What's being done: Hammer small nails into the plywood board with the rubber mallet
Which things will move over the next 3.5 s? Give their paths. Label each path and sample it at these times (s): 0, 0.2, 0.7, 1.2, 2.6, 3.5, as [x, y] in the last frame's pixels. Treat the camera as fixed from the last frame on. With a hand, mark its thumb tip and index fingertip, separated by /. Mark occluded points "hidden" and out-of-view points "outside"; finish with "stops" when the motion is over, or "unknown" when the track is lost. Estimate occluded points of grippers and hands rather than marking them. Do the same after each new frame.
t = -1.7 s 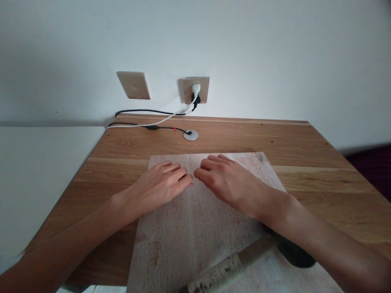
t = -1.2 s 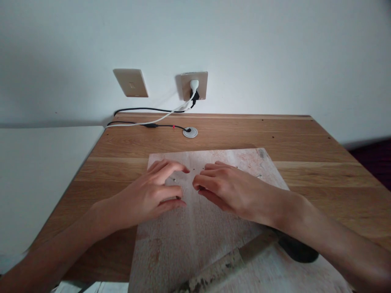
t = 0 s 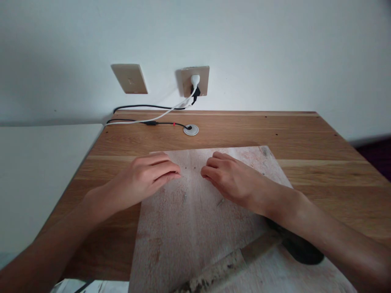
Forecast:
small silver nail: [180, 175] [190, 190] [194, 192] [207, 193] stops
small silver nail: [203, 177] [203, 176] [214, 198] stops
small silver nail: hidden hidden hidden [231, 173] [231, 201] [231, 201]
left hand: [177, 174]/[179, 178] [193, 191]/[185, 192] [198, 198]/[196, 192] [217, 177]/[220, 179] [231, 175]/[234, 173] [210, 189]/[213, 189]
right hand: [211, 176]/[209, 186] [213, 172]/[206, 183] [220, 187]/[211, 191] [240, 176]/[238, 174] [249, 174]/[250, 178] [262, 172]/[268, 180]

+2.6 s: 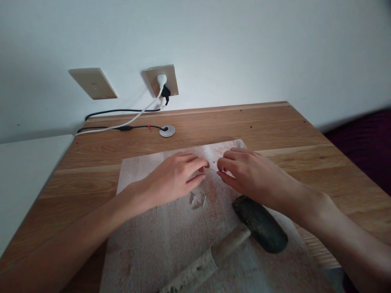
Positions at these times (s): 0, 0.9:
left hand: [203, 174]/[205, 172] [181, 192]/[183, 191]
right hand: [221, 171]/[222, 175] [234, 167]/[240, 174]

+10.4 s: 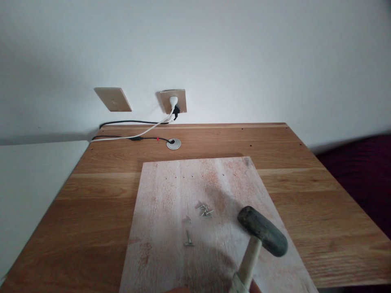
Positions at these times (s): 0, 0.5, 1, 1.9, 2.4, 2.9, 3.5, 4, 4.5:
rubber mallet with wooden handle: hidden hidden [257, 244] [291, 201] hidden [331, 216] [297, 182] [333, 222] [325, 279]
small silver nail: [188, 219] [190, 214] [189, 201] [189, 192] [189, 196] [192, 197] [193, 194] hidden hidden

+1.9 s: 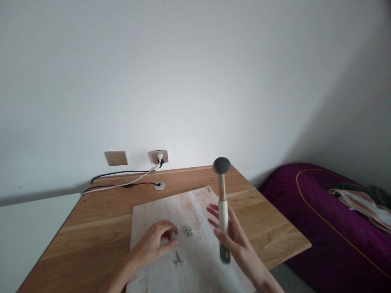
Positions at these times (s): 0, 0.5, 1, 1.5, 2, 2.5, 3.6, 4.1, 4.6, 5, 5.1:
rubber mallet with wooden handle: [222, 199] [257, 180] [241, 205] [233, 195] [246, 210] [245, 237] [241, 231] [234, 228] [227, 225] [222, 224] [223, 221]
small silver nail: [176, 237] [176, 242] [179, 242] [180, 239] hidden hidden [200, 205] [199, 207] [203, 208] stops
left hand: [175, 240]/[177, 237] [175, 244]/[177, 238] [176, 245]/[178, 238] [175, 245]/[177, 240] [180, 248]/[177, 223] [162, 263]/[167, 236] [198, 208]/[201, 208] [196, 209]/[201, 209] [199, 211]/[202, 211] [199, 211]/[204, 199] [199, 212]/[203, 198]
right hand: [216, 217]/[213, 204] [234, 180]/[228, 179] [220, 202]/[216, 196] [216, 211]/[215, 206] [229, 226]/[227, 228] [231, 254]/[232, 272] [242, 252]/[241, 277] unknown

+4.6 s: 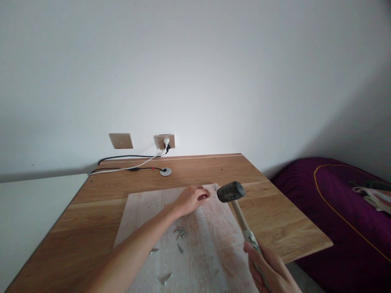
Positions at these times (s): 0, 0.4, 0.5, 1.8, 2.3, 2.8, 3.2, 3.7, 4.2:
rubber mallet with wooden handle: [239, 217] [234, 215] [235, 212] [236, 213] [236, 214] [235, 213] [233, 215] stops
left hand: [206, 200]/[210, 200] [206, 200]/[212, 188] [206, 201]/[211, 187] stops

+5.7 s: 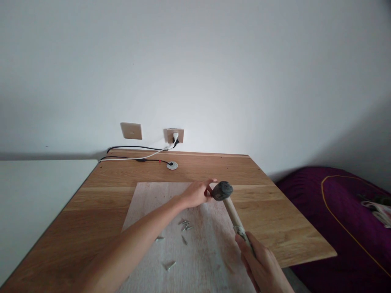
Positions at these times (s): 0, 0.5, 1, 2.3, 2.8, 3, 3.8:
rubber mallet with wooden handle: [233, 216] [232, 216] [231, 215] [241, 219] [236, 222] stops
right hand: [237, 233]/[239, 250] [235, 234]/[239, 253] [235, 235]/[237, 253] [244, 239]/[245, 255] [239, 241]/[240, 257] stops

